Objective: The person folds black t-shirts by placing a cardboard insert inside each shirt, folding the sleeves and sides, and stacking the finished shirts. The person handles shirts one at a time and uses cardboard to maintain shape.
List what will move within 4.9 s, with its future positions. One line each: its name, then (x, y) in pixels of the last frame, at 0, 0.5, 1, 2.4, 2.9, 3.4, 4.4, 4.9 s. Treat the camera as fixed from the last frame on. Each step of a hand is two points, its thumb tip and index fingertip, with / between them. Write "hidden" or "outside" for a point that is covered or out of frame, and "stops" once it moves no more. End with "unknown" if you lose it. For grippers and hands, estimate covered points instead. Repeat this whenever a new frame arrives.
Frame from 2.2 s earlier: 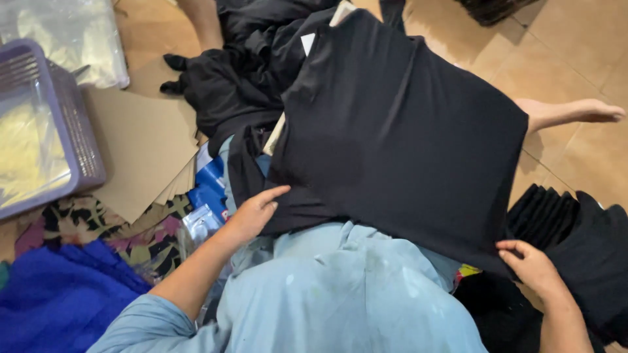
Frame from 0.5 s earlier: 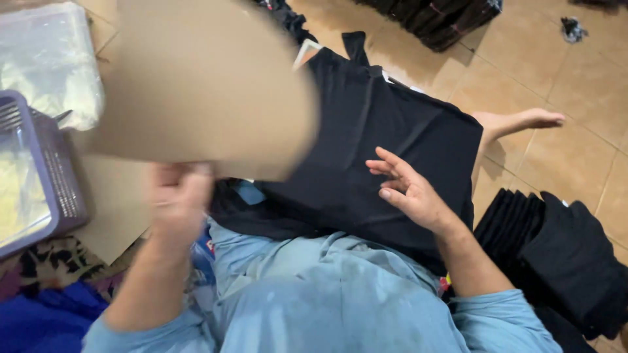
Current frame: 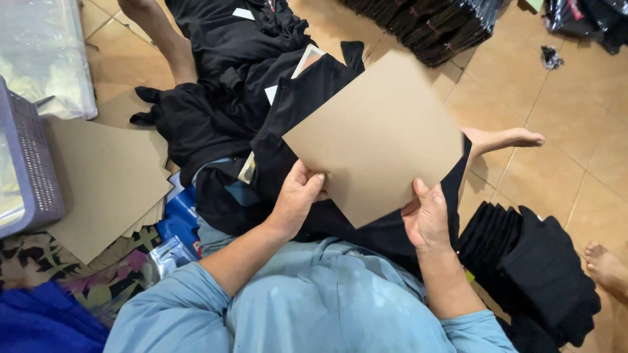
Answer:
black long-sleeved t-shirt: (319, 93) (319, 93) (319, 93) (407, 128) (410, 129) (427, 127) (478, 163) (440, 173)
brown cardboard insert: (375, 137) (404, 186) (370, 168) (335, 168) stops
left hand: (324, 177)/(326, 162) (331, 180)/(344, 159) (288, 172)/(286, 139) (322, 166)/(319, 133) (321, 165)/(320, 130) (323, 165)/(321, 131) (297, 140)/(317, 117) (284, 144)/(293, 133)
right hand: (417, 175)/(423, 160) (462, 185)/(456, 164) (401, 123)/(390, 119) (379, 56)/(375, 61) (377, 41)/(375, 53) (414, 8)/(426, 1) (488, 137)/(486, 121) (483, 153)/(487, 145)

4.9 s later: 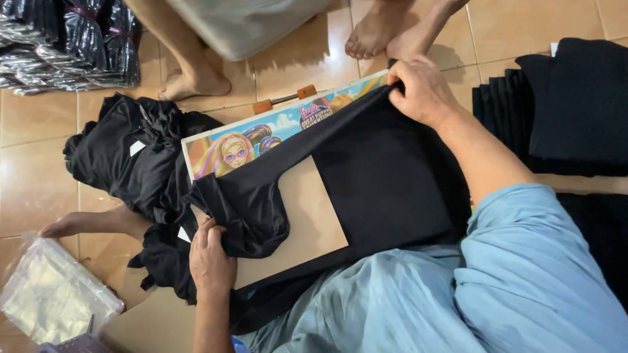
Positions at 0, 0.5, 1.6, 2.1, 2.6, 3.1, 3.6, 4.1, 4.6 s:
black long-sleeved t-shirt: (348, 176) (343, 187) (283, 217) (317, 203) (340, 201) (341, 200) (339, 204) (335, 207) (336, 193)
left hand: (223, 247)/(222, 232) (219, 241)/(222, 231) (221, 234)/(219, 226) (215, 231)/(216, 230) (221, 227)/(221, 223) (231, 228)/(224, 220) (227, 226)/(222, 220) (221, 213)/(221, 213) (223, 203)/(217, 210)
right hand: (396, 90)/(392, 81) (462, 146)/(460, 137) (256, 121)/(252, 111) (444, 168)/(441, 139) (444, 171)/(443, 162) (456, 157)/(461, 133) (483, 144)/(482, 138) (529, 119)/(528, 117) (470, 121)/(475, 112)

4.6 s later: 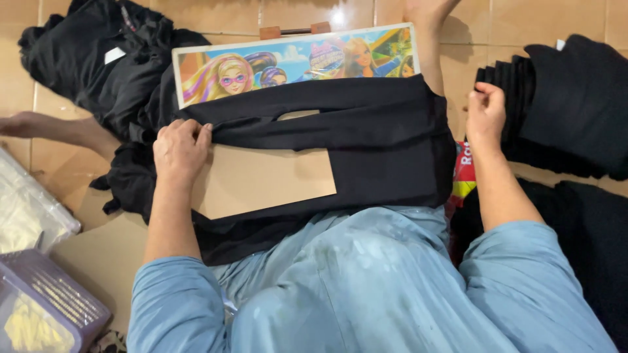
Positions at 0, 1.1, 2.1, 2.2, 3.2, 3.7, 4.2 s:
black long-sleeved t-shirt: (329, 142) (304, 139) (330, 135) (330, 134) (339, 137) (332, 134) (326, 135)
left hand: (208, 128)/(200, 135) (231, 218)/(230, 213) (195, 239)/(217, 214) (194, 239)/(207, 226) (217, 180)/(234, 167) (194, 173)/(211, 178) (192, 170)/(212, 185)
right hand: (473, 93)/(480, 85) (266, 202)/(255, 188) (362, 197)/(342, 183) (414, 182)/(395, 165) (336, 185)/(325, 169) (293, 184)/(289, 157) (474, 104)/(470, 80)

